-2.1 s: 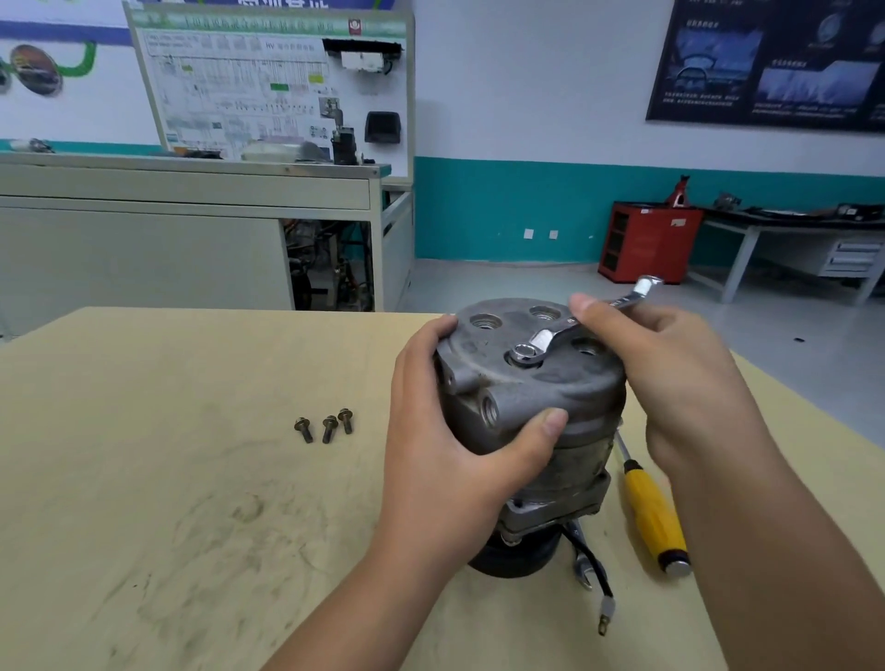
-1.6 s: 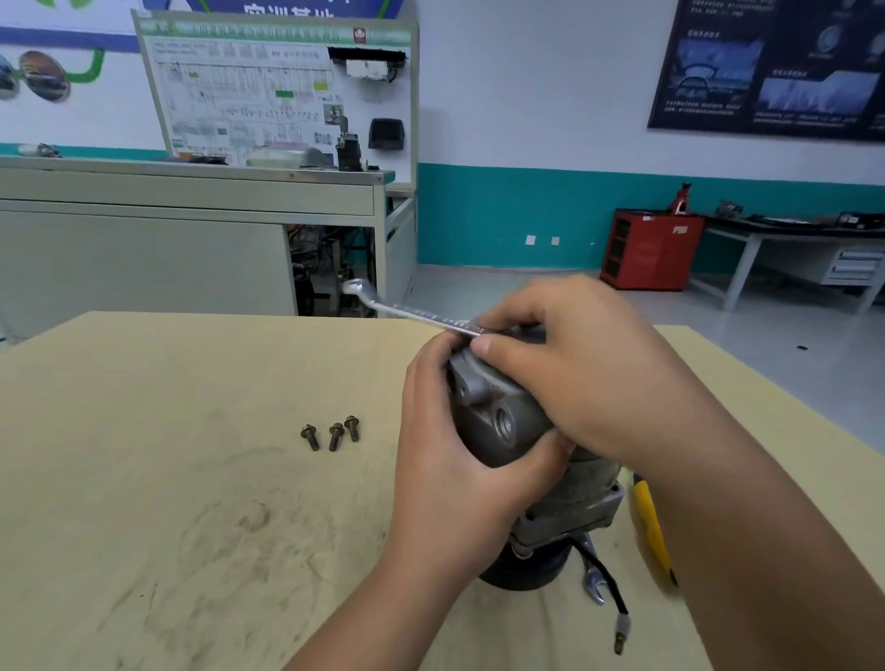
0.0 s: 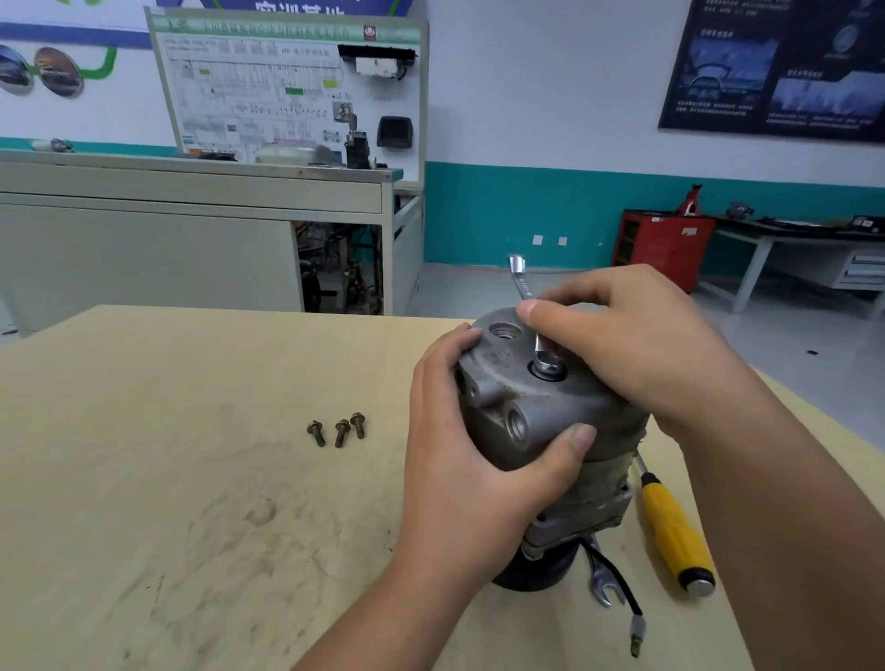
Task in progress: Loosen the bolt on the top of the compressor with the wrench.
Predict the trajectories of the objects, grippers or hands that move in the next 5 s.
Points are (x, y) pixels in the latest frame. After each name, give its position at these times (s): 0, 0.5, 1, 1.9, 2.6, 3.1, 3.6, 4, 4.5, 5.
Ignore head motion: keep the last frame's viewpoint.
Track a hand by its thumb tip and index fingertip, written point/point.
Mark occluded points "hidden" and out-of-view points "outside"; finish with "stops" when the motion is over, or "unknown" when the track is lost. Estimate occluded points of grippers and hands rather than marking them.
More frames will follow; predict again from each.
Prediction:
offset ring wrench: (530, 307) (434, 390) (703, 421) (531, 305) (526, 441) (671, 348) (539, 303) (441, 328) (695, 428) (646, 318)
left hand: (599, 442)/(510, 325) (580, 446)/(509, 332) (602, 441)/(512, 326) (599, 444)/(510, 327) (583, 445)/(511, 329) (603, 441)/(511, 325) (599, 444)/(511, 323) (589, 442)/(520, 333) (604, 440)/(511, 325) (601, 443)/(509, 327)
right hand: (505, 292)/(508, 316) (474, 382)/(464, 372) (626, 386)/(614, 349) (517, 301)/(523, 321) (526, 405)/(525, 340) (642, 341)/(622, 336) (526, 294)/(528, 319) (487, 358)/(477, 329) (592, 384)/(586, 340) (582, 305)/(573, 335)

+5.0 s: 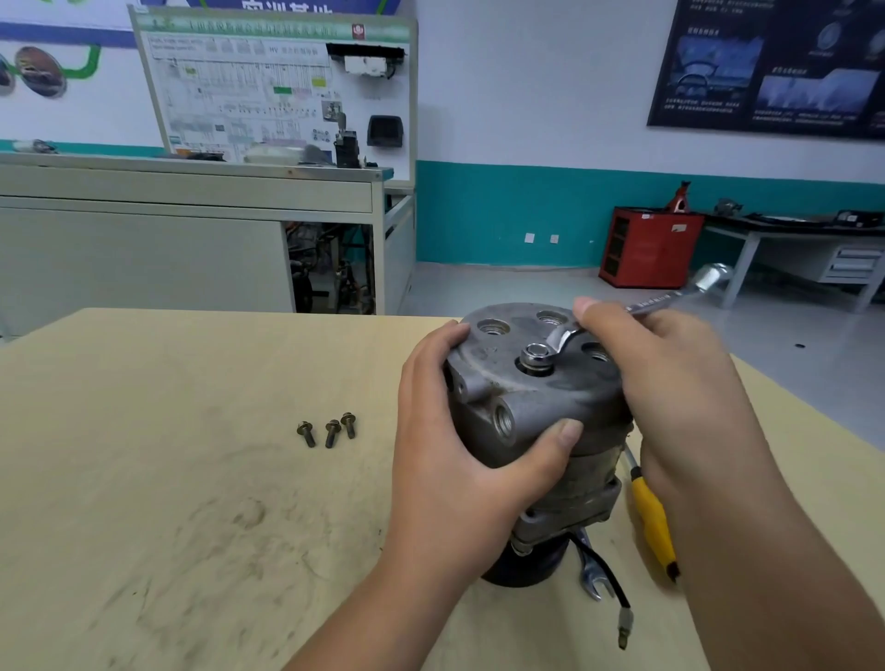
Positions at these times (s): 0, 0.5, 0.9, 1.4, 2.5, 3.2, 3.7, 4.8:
offset ring wrench: (629, 313) (583, 298) (544, 299) (411, 341) (593, 302) (502, 422) (663, 344) (412, 372)
left hand: (585, 437)/(493, 323) (576, 434)/(487, 322) (583, 438)/(495, 322) (575, 432)/(492, 324) (580, 438)/(490, 324) (565, 433)/(488, 324) (581, 439)/(493, 321) (574, 431)/(490, 322)
right hand: (566, 300)/(559, 331) (511, 290)/(535, 339) (512, 301)/(537, 346) (479, 333)/(454, 337) (547, 281)/(552, 337) (488, 371)/(476, 350) (624, 310)/(585, 328) (494, 325)/(467, 330)

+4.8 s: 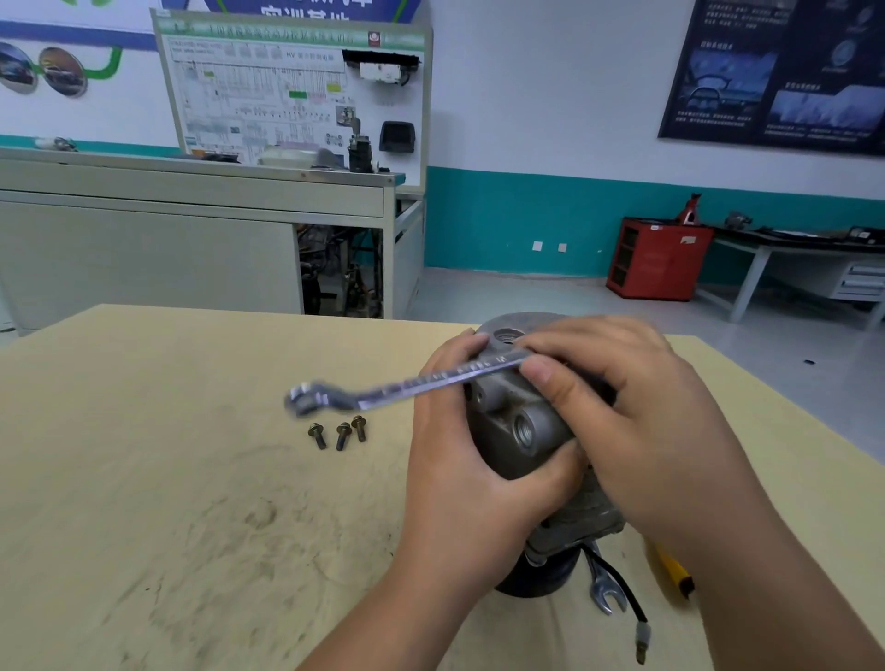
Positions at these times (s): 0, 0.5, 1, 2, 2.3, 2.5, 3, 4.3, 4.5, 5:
offset ring wrench: (436, 379) (558, 442) (720, 379) (696, 362) (697, 393) (693, 378) (703, 388) (711, 403) stops
short flanged hex bolt: hidden hidden (563, 362) (553, 362) (553, 362) (553, 362) (551, 347) (308, 443) stops
left hand: (595, 443)/(512, 331) (571, 436)/(506, 327) (606, 454)/(515, 334) (598, 454)/(511, 333) (546, 419)/(525, 334) (545, 364)/(547, 331) (544, 334)/(548, 335) (305, 419)/(303, 446) (306, 419)/(295, 442) (354, 362)/(366, 377)
right hand: (520, 335)/(490, 338) (539, 411)/(524, 351) (648, 347)/(665, 333) (691, 349)/(691, 357) (675, 374)/(685, 376) (673, 365)/(658, 345) (658, 369)/(650, 355) (666, 377)/(650, 360) (664, 378)/(651, 363) (662, 376)/(646, 357)

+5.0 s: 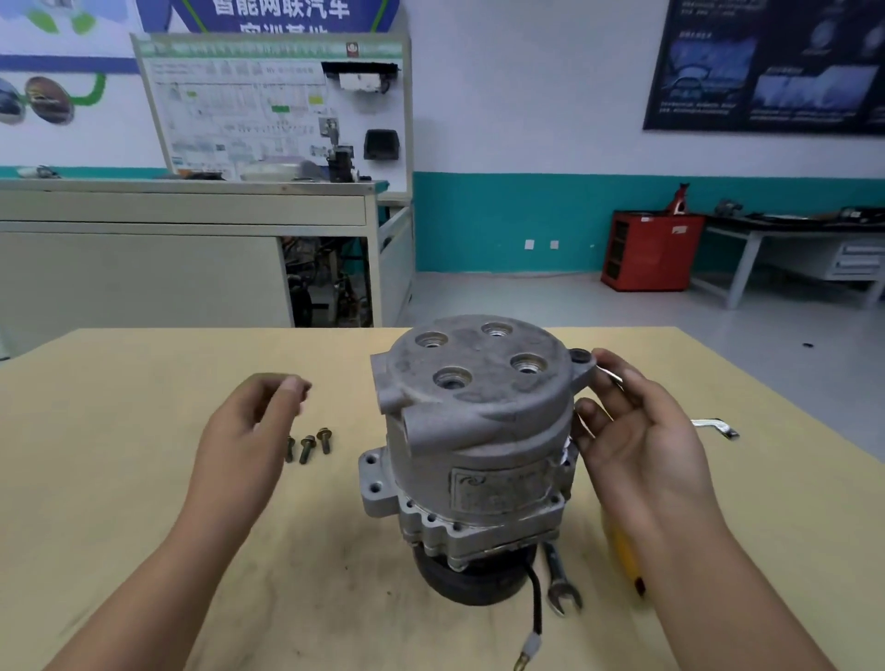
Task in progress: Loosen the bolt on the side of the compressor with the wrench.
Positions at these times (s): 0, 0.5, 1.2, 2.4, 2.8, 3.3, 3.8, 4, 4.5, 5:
grey metal compressor with black pulley: (474, 457) (474, 457) (473, 456) (475, 447) (474, 450) (483, 451) (459, 485) (445, 486) (452, 501) (454, 508)
offset ring wrench: (653, 398) (616, 442) (596, 546) (538, 544) stops
left hand: (296, 376)/(311, 390) (411, 476)/(408, 417) (382, 462)/(400, 426) (461, 525)/(424, 409) (462, 514)/(408, 394) (457, 504)/(385, 408) (440, 559)/(383, 367) (415, 537)/(373, 358) (429, 522)/(418, 421) (424, 496)/(421, 439)
right hand: (609, 372)/(590, 354) (593, 409)/(598, 465) (567, 483)/(600, 501) (504, 581)/(531, 382) (490, 566)/(527, 373) (519, 532)/(555, 400) (486, 550)/(523, 395) (464, 556)/(506, 381) (484, 528)/(485, 427) (491, 494)/(477, 447)

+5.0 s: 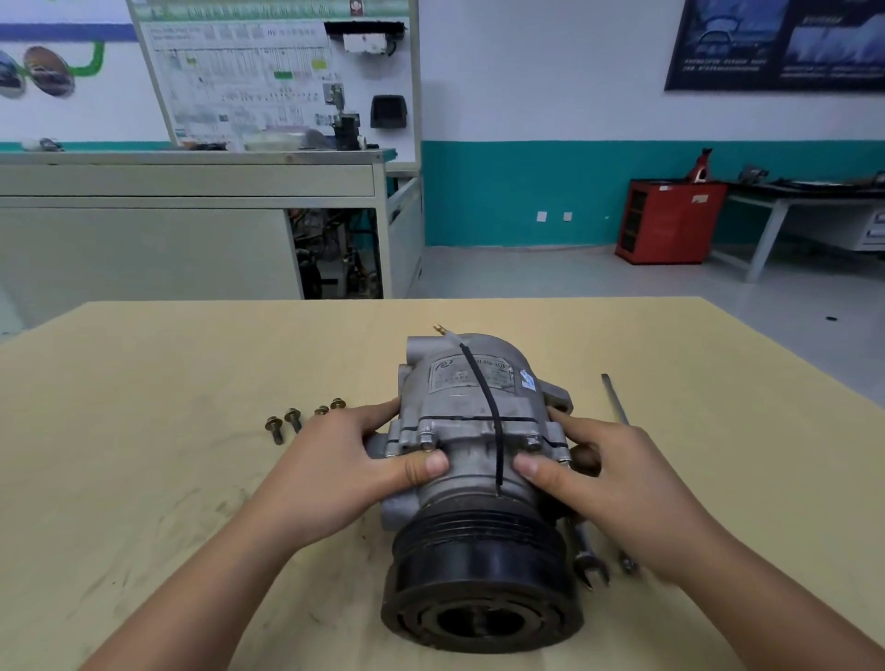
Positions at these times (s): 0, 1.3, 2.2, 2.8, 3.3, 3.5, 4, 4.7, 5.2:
grey metal compressor with black pulley: (478, 477) (462, 421) stops
open-end wrench: (581, 540) (581, 540) (585, 541) (579, 536) (562, 387) (353, 516) (302, 530) (316, 539) (311, 534)
left hand: (447, 465)/(440, 407) (390, 411)/(393, 404) (384, 423)/(387, 403) (385, 423)/(385, 400) (374, 415)/(376, 389) (353, 385)/(358, 411) (400, 441)/(392, 471) (411, 442)/(411, 481) (408, 433)/(411, 471)
right hand: (517, 464)/(501, 415) (543, 387)/(555, 420) (517, 476)/(549, 483) (533, 462)/(571, 480) (585, 359)/(577, 393) (425, 474)/(434, 507) (351, 526)/(348, 554) (365, 532)/(348, 574) (373, 512)/(350, 563)

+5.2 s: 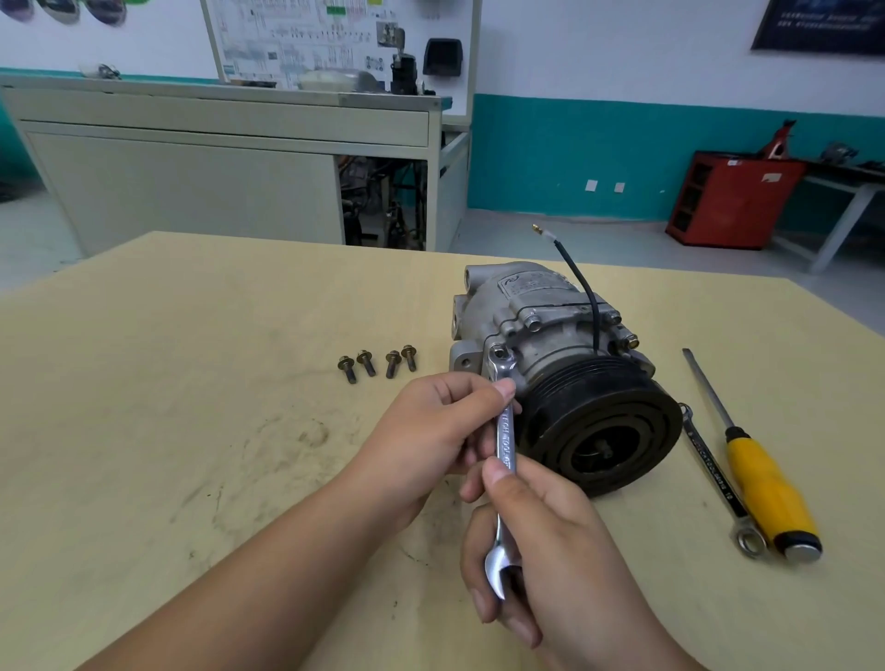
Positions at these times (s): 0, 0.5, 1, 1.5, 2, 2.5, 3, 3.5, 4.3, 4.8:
right hand: (483, 457)/(459, 504) (482, 465)/(465, 512) (491, 463)/(467, 507) (485, 454)/(467, 504) (490, 450)/(476, 503) (490, 460)/(474, 506) (488, 463)/(471, 508) (492, 447)/(483, 519) (498, 445)/(489, 529) (515, 436)/(506, 513)

